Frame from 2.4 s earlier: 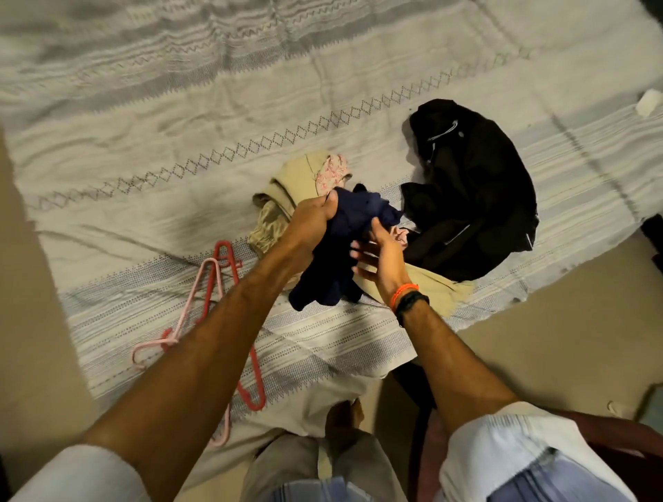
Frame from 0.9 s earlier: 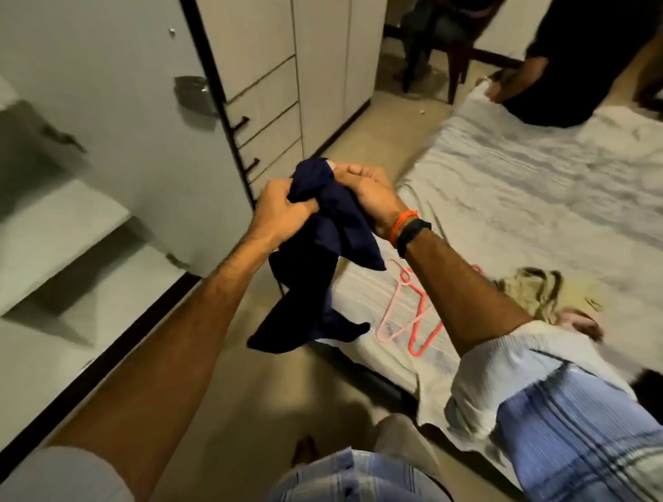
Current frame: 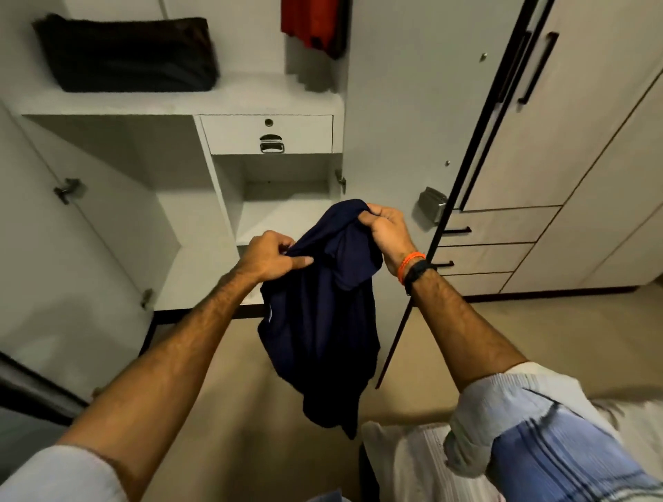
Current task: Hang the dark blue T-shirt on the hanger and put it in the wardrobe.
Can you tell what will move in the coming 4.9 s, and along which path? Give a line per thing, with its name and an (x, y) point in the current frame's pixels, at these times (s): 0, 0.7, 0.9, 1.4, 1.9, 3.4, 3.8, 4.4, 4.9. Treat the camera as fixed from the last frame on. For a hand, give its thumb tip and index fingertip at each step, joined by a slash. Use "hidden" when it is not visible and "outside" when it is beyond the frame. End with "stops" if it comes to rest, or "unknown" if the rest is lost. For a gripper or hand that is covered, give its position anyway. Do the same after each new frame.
dark blue T-shirt: (323, 311) (269, 288) (269, 291) (282, 288) (303, 277) (419, 405) (447, 444) (442, 443) (437, 441)
left hand: (312, 258)/(296, 263) (291, 187)/(280, 185) (287, 179)/(267, 169) (288, 225)/(280, 183) (273, 207)/(272, 207) (481, 422)/(467, 445) (497, 481)/(488, 492) (494, 490)/(496, 472) (493, 493)/(493, 483)
right hand: (359, 219)/(345, 216) (301, 207)/(302, 227) (277, 232)/(286, 225) (283, 219)/(286, 197) (333, 212)/(335, 205) (507, 489)/(509, 483) outside (491, 501)/outside (501, 487)/(507, 499)

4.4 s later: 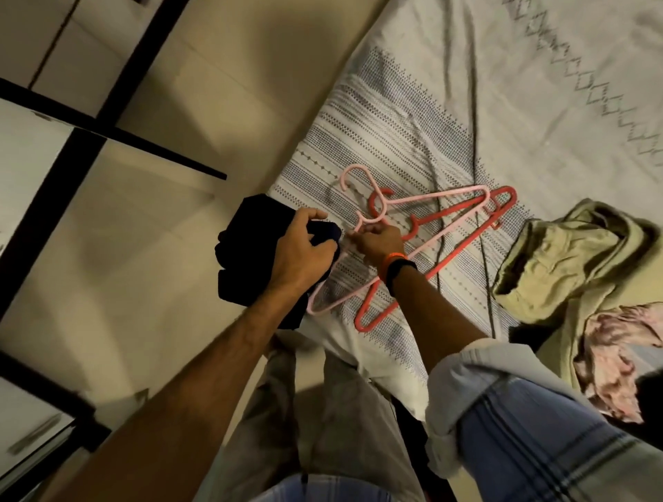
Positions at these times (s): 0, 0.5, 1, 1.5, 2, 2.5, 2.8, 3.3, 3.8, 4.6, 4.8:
dark blue T-shirt: (252, 254) (248, 254) (240, 252) (143, 346) outside outside outside outside outside outside outside
light pink plastic hanger: (385, 230) (370, 203) (361, 254) (230, 273) outside hidden hidden hidden hidden hidden hidden
left hand: (332, 242)/(327, 218) (334, 244)/(332, 228) (307, 266)/(295, 240) (56, 304)/(91, 332) outside unknown
right hand: (347, 231)/(357, 239) (337, 232)/(351, 233) (333, 248)/(348, 242) (181, 281)/(201, 263) outside unknown

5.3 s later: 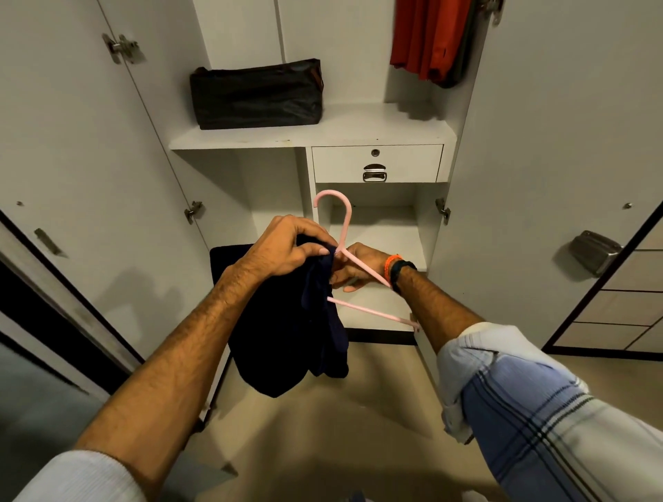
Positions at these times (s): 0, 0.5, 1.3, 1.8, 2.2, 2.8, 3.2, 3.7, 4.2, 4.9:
dark blue T-shirt: (288, 321) (306, 330) (284, 336) (279, 353) (302, 336) (320, 344) (311, 330) (312, 319) (321, 337) (346, 321)
light pink plastic hanger: (337, 274) (333, 268) (311, 268) (318, 283) (319, 282) (326, 276) (315, 267) (306, 267) (315, 274) (347, 263)
left hand: (323, 251)/(335, 241) (343, 250)/(333, 247) (311, 249)/(310, 251) (327, 266)/(331, 267) (324, 264)/(323, 265) (347, 259)/(328, 262) (329, 249)/(312, 257) (343, 256)/(313, 258) (341, 258)/(319, 257) (315, 251)/(312, 252)
right hand: (332, 279)/(329, 276) (358, 233)/(356, 254) (384, 244)/(381, 245) (324, 291)/(329, 286) (357, 258)/(343, 266) (399, 257)/(398, 253) (412, 243)/(411, 242) (345, 228)/(350, 234) (352, 260)/(343, 259) (380, 249)/(379, 248)

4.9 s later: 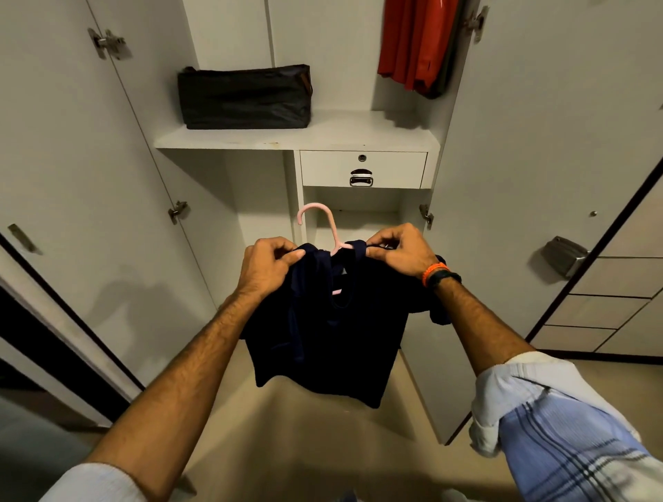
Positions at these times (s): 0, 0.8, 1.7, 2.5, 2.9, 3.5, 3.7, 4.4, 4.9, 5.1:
dark blue T-shirt: (331, 321) (339, 329) (335, 336) (305, 325) (321, 328) (329, 318) (331, 311) (334, 308) (327, 319) (322, 319)
light pink plastic hanger: (334, 264) (334, 261) (332, 267) (321, 259) (330, 254) (345, 255) (357, 248) (362, 242) (341, 245) (333, 245)
left hand: (302, 251)/(299, 252) (297, 257)/(296, 255) (317, 252)/(314, 245) (307, 240)/(304, 238) (307, 243)/(299, 230) (319, 237)/(314, 238) (294, 235)/(293, 239) (252, 238)/(249, 240) (318, 237)/(313, 232) (330, 234)/(325, 234)
right hand: (366, 251)/(364, 249) (375, 250)/(375, 247) (370, 254)/(368, 251) (353, 244)/(354, 234) (340, 239)/(342, 240) (348, 239)/(349, 244) (361, 229)/(362, 233) (368, 222)/(370, 227) (345, 224)/(347, 232) (338, 225)/(341, 234)

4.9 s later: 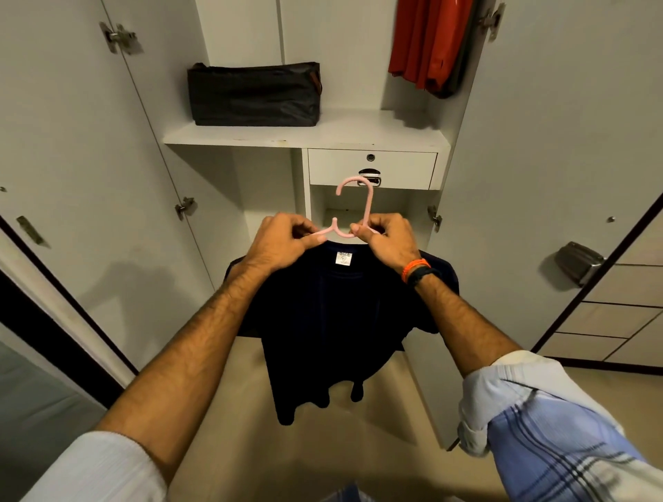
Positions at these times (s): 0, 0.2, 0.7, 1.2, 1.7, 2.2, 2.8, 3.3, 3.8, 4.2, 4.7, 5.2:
dark blue T-shirt: (331, 321) (325, 320) (312, 318) (312, 319) (313, 317) (323, 314) (312, 246) (354, 114) (385, 15) outside outside outside
light pink plastic hanger: (347, 245) (339, 246) (315, 241) (307, 238) (322, 239) (312, 221) (312, 116) outside outside outside outside outside
left hand: (324, 237)/(319, 232) (337, 235)/(332, 234) (302, 219)/(303, 225) (295, 221)/(293, 226) (309, 219)/(309, 222) (287, 210)/(288, 212) (287, 137)/(281, 109) (339, 31)/(340, 14) outside outside outside outside
right hand: (352, 225)/(354, 233) (345, 226)/(347, 235) (383, 254)/(388, 244) (396, 246)/(397, 236) (345, 236)/(348, 234) (338, 213)/(339, 211) (347, 111)/(347, 111) outside outside outside outside outside

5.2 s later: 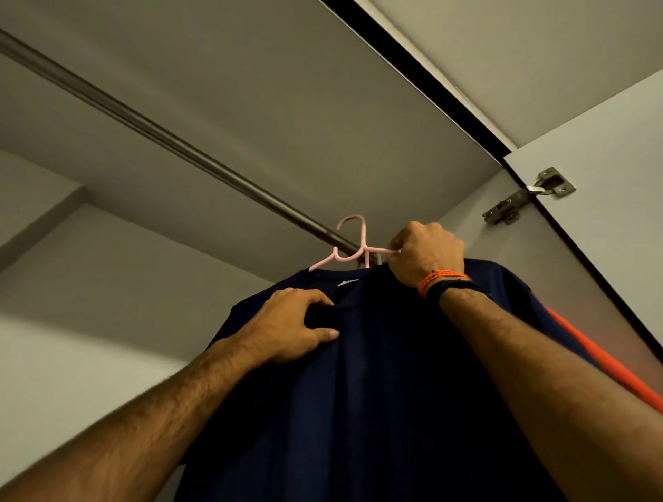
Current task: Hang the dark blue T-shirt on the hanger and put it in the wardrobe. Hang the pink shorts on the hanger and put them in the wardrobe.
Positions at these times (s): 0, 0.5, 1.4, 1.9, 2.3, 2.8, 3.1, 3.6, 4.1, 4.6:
dark blue T-shirt: (363, 393) (356, 364) (379, 392) (385, 399) outside outside outside hidden hidden hidden
light pink plastic hanger: (352, 261) (331, 254) (349, 277) (355, 273) (344, 273) (344, 273) hidden hidden hidden hidden
left hand: (336, 331)/(336, 304) (323, 320)/(322, 297) (341, 352)/(326, 321) (351, 358)/(327, 320) (355, 380)/(323, 332) unknown
right hand: (391, 250)/(390, 249) (363, 244)/(368, 242) (386, 258)/(384, 258) (384, 278)/(380, 262) (375, 300)/(383, 268) unknown

